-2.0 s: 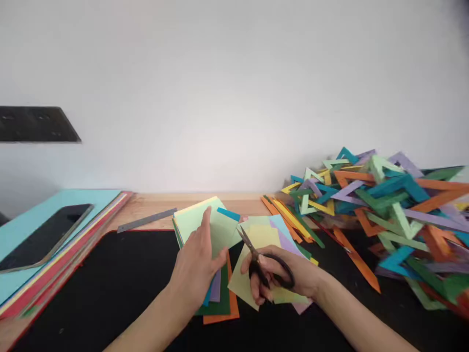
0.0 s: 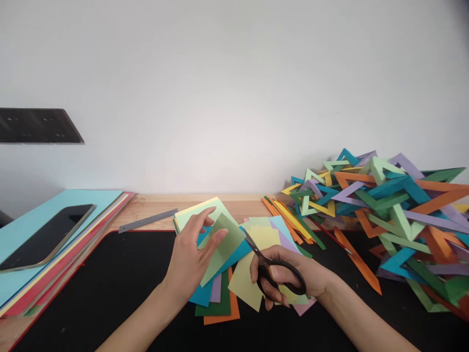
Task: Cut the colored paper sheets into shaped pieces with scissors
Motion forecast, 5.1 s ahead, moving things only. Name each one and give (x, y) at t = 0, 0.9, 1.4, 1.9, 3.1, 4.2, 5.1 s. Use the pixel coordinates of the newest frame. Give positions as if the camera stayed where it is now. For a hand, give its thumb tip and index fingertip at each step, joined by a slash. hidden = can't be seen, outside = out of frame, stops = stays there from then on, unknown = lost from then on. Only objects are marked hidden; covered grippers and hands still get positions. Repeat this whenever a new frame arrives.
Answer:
black-handled scissors: (264, 262) (266, 283) stops
light green paper strip: (221, 246) (219, 275) (210, 285) (210, 296) stops
left hand: (223, 227)/(217, 212) (238, 248)/(228, 251) (233, 253)/(241, 257) (234, 260)/(243, 256) (235, 266)/(245, 255) stops
right hand: (271, 270)/(253, 282) (276, 330)/(249, 305) (275, 326)/(250, 303) (271, 319)/(254, 306) (273, 324)/(256, 307) (268, 317)/(255, 305) (266, 317)/(255, 306)

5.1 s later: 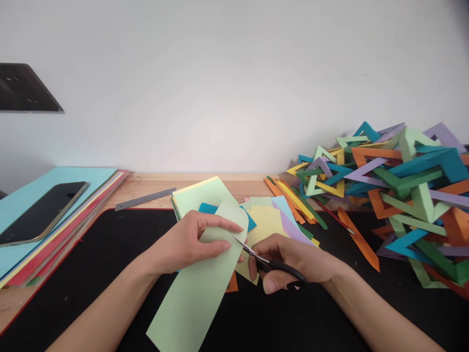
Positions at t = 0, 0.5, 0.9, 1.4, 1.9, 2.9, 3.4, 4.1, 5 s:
light green paper strip: (203, 276) (207, 279) (207, 279) (206, 278) (208, 280) (207, 280) (208, 280) (213, 284) (216, 285)
left hand: (232, 244)/(243, 233) (234, 248)/(246, 237) (234, 248)/(246, 236) (234, 249)/(247, 236) (235, 252)/(250, 238) (236, 250)/(249, 238) (237, 250)/(250, 237) (239, 255)/(252, 238) (240, 257)/(255, 240)
right hand: (263, 294)/(252, 282) (268, 303)/(245, 277) (264, 297)/(250, 280) (260, 295)/(253, 283) (265, 301)/(249, 279) (261, 295)/(252, 280) stops

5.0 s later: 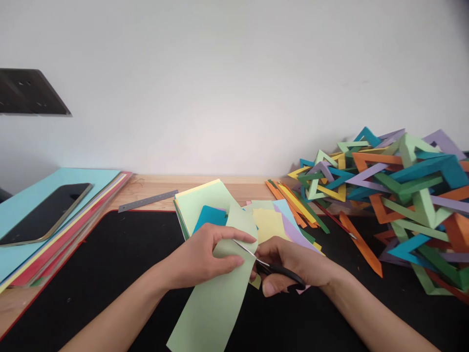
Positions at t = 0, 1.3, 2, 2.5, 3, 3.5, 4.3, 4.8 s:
light green paper strip: (219, 287) (219, 288) (223, 276) (225, 282) stops
left hand: (243, 260)/(257, 244) (243, 264)/(257, 246) (246, 249)/(250, 232) (246, 258)/(252, 244) (245, 257)/(253, 243) (245, 257)/(253, 243) (247, 261)/(258, 244) (246, 260)/(257, 244)
right hand: (263, 301)/(253, 282) (260, 300)/(253, 283) (260, 294)/(251, 276) (262, 302)/(267, 284) (264, 298)/(266, 283) (261, 297)/(265, 283) (264, 304)/(259, 288) (265, 303)/(265, 288)

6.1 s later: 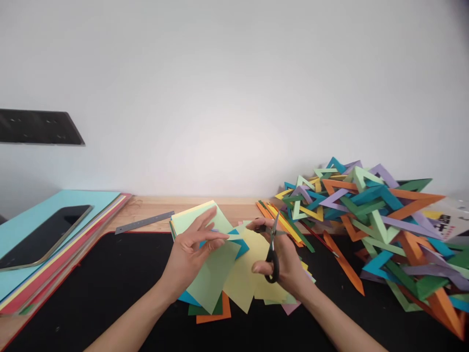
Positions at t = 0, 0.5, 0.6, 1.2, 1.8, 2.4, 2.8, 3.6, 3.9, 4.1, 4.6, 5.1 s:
black-handled scissors: (273, 249) (277, 241) (280, 231) (274, 233) (265, 239) (261, 248) (256, 257) (255, 281) (256, 287) stops
light green paper strip: (218, 268) (248, 249) (252, 248) (257, 247) stops
blue paper strip: (240, 245) (240, 245) (240, 245) (220, 249) (215, 255) (236, 278) (229, 282) (205, 288) (203, 295) stops
left hand: (225, 239)/(231, 237) (230, 241)/(224, 217) (231, 249)/(219, 217) (217, 257)/(219, 220) (215, 237)/(214, 220) (239, 255)/(234, 221) (233, 242)/(236, 245) (230, 257)/(230, 253) (231, 260)/(234, 259) (231, 263)/(235, 263) stops
right hand: (253, 268)/(255, 225) (255, 238)/(259, 233) (259, 231)/(262, 228) (255, 229)/(258, 224) (250, 234)/(247, 233) (241, 264)/(240, 242) (236, 277)/(238, 236) (256, 316)/(238, 298) (254, 321)/(236, 304) stops

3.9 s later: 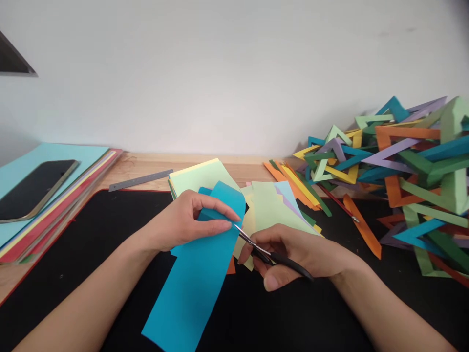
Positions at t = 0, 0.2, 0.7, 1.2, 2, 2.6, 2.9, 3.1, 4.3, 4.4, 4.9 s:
left hand: (235, 225)/(239, 223) (235, 228)/(240, 227) (235, 229)/(240, 228) (234, 232)/(241, 231) (232, 243)/(241, 233) (231, 245)/(241, 233) (232, 244)/(242, 232) (232, 242)/(242, 232) (232, 248)/(243, 234) stops

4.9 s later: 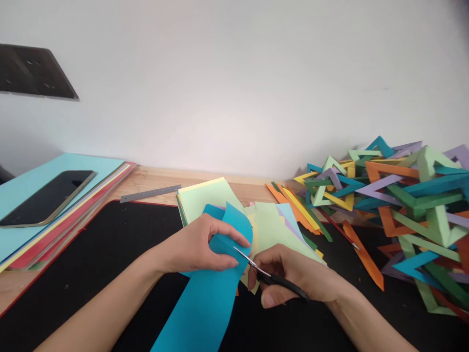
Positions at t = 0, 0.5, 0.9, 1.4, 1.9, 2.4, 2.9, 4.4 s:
blue paper strip: (210, 286) (214, 289) (214, 289) (214, 289) (217, 290) stops
left hand: (240, 265)/(250, 253) (240, 270)/(253, 255) (240, 270)/(253, 256) (239, 271)/(253, 254) (242, 274)/(256, 257) (242, 275)/(256, 258) (241, 275)/(256, 258) (244, 279)/(259, 261)

